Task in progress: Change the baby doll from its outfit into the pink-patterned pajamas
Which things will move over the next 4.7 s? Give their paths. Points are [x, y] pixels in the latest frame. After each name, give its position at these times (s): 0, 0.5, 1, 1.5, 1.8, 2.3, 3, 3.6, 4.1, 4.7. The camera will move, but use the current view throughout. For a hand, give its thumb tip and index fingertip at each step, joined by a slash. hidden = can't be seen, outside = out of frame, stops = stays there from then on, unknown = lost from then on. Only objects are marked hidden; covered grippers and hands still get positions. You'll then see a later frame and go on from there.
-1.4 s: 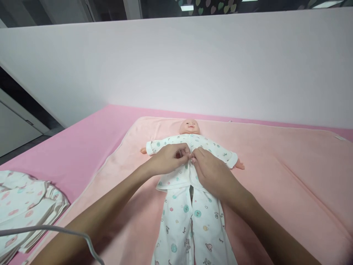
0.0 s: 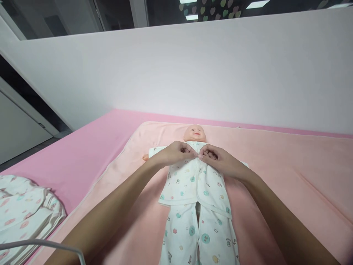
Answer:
white baby shirt with teal print: [197, 174] [197, 174] [195, 173] [197, 177] [197, 175] [197, 174] [196, 174] [195, 172] [197, 163] [194, 166]
left hand: [198, 157]/[195, 158] [200, 157]/[196, 158] [199, 157]/[195, 157] [199, 156]/[195, 157] [197, 156]/[195, 157] [199, 146]/[192, 149] [196, 144]/[194, 145] [197, 147]/[197, 146] [193, 191]/[188, 191] [156, 167]/[155, 161]
right hand: [199, 158]/[201, 158] [199, 157]/[201, 159] [198, 159]/[200, 157] [198, 158]/[200, 159] [198, 157]/[201, 158] [202, 147]/[203, 147] [199, 144]/[202, 145] [203, 149]/[202, 147] [210, 192]/[208, 187] [238, 187]/[235, 174]

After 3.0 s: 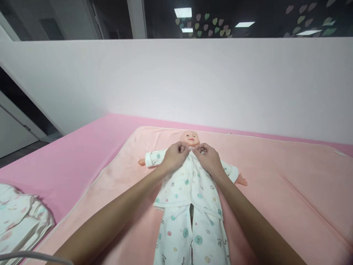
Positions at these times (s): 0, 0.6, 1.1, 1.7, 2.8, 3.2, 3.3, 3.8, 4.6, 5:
white baby shirt with teal print: [190, 177] [194, 200] [210, 220] [198, 209] outside stops
white baby pants with teal print: [191, 237] [191, 237] [191, 237] [191, 237] [192, 247] [193, 250] [193, 252] outside [202, 238] [198, 225]
left hand: [191, 148]/[188, 149] [191, 151]/[191, 150] [187, 192]/[182, 193] [152, 170]/[151, 164] outside/[163, 233] outside/[164, 263] outside unknown
right hand: [194, 148]/[196, 149] [197, 153]/[196, 151] [203, 193]/[202, 188] [228, 188]/[226, 176] outside/[217, 243] outside outside unknown

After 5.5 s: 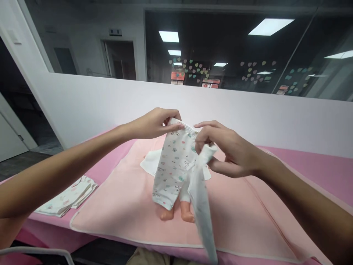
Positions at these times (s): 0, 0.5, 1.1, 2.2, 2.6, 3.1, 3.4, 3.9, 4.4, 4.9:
white baby pants with teal print: [185, 169] [184, 160] [182, 158] [177, 153] [181, 158] [180, 154] [177, 144] [144, 143] [92, 152] [92, 159]
left hand: [184, 127]/[179, 128] [195, 119]/[193, 115] [196, 105]/[194, 98] [183, 110]/[182, 108] [188, 113]/[182, 113] [182, 114]/[177, 114] [174, 102]/[169, 106] [146, 107]/[143, 106] [80, 139]/[71, 139] [87, 154]/[79, 149]
right hand: [205, 156]/[202, 150] [196, 116]/[197, 122] [195, 114]/[201, 116] [180, 118]/[189, 119] [183, 117]/[191, 120] [188, 129]/[185, 129] [181, 118]/[179, 120] [147, 173]/[144, 171] [119, 158]/[117, 168] [101, 175]/[100, 168]

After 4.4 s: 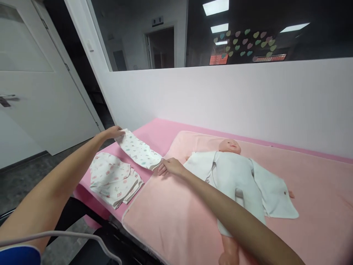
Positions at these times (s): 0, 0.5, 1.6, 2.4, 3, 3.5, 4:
white baby shirt with teal print: [240, 177] [240, 177] [231, 180] [226, 181] [243, 188] [248, 190] [265, 189]
white baby pants with teal print: [138, 149] [138, 155] [134, 155] stops
baby doll: [236, 184] [236, 184] [232, 184] [246, 187] [246, 188] [236, 189] [229, 183]
left hand: [129, 133]/[123, 132] [134, 147]/[128, 141] [207, 163]/[210, 157] [215, 159]/[211, 157] [251, 170]/[247, 163] [255, 173]/[257, 165] [245, 162]/[246, 153]
right hand: [162, 160]/[160, 170] [146, 176]/[144, 166] [213, 163]/[214, 157] [227, 158]/[228, 152] [257, 174]/[250, 164] [265, 177]/[261, 173] [269, 177]/[272, 172]

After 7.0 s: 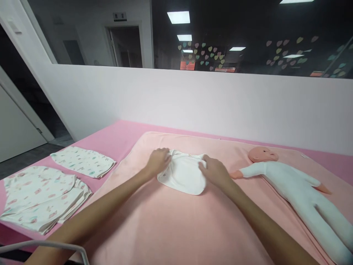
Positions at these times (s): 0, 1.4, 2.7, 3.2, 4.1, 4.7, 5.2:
white baby shirt with teal print: [184, 172] [185, 188] [184, 182] [183, 181] [186, 185] [199, 189] [196, 226]
left hand: [170, 160]/[168, 160] [160, 158]/[156, 158] [195, 175]/[192, 172] [192, 170]/[189, 168] [178, 154]/[171, 155] [201, 143]/[194, 148] [231, 164]/[206, 150]
right hand: [200, 166]/[203, 168] [216, 170]/[220, 169] [189, 195]/[182, 189] [183, 215]/[190, 211] [204, 161]/[208, 167] [209, 153]/[212, 164] [218, 175]/[211, 151]

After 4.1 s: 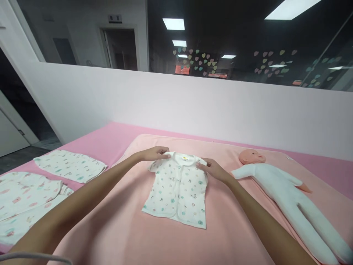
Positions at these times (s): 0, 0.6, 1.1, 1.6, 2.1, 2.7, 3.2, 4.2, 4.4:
white baby shirt with teal print: [178, 188] [187, 184] [182, 207] [182, 196] [176, 181] [150, 158] [152, 168] [160, 163] [158, 160]
left hand: [171, 157]/[164, 158] [192, 147]/[185, 152] [217, 167]/[196, 154] [201, 151]/[189, 155] [195, 132]/[200, 131] [155, 124]/[152, 127] [159, 121]/[153, 123] [158, 119]/[153, 121] [162, 122]/[156, 120]
right hand: [196, 164]/[201, 169] [199, 157]/[202, 167] [205, 178]/[200, 155] [190, 186]/[202, 154] [181, 176]/[175, 154] [166, 168]/[171, 162] [171, 170]/[176, 166] [160, 171]/[173, 150] [158, 174]/[174, 148]

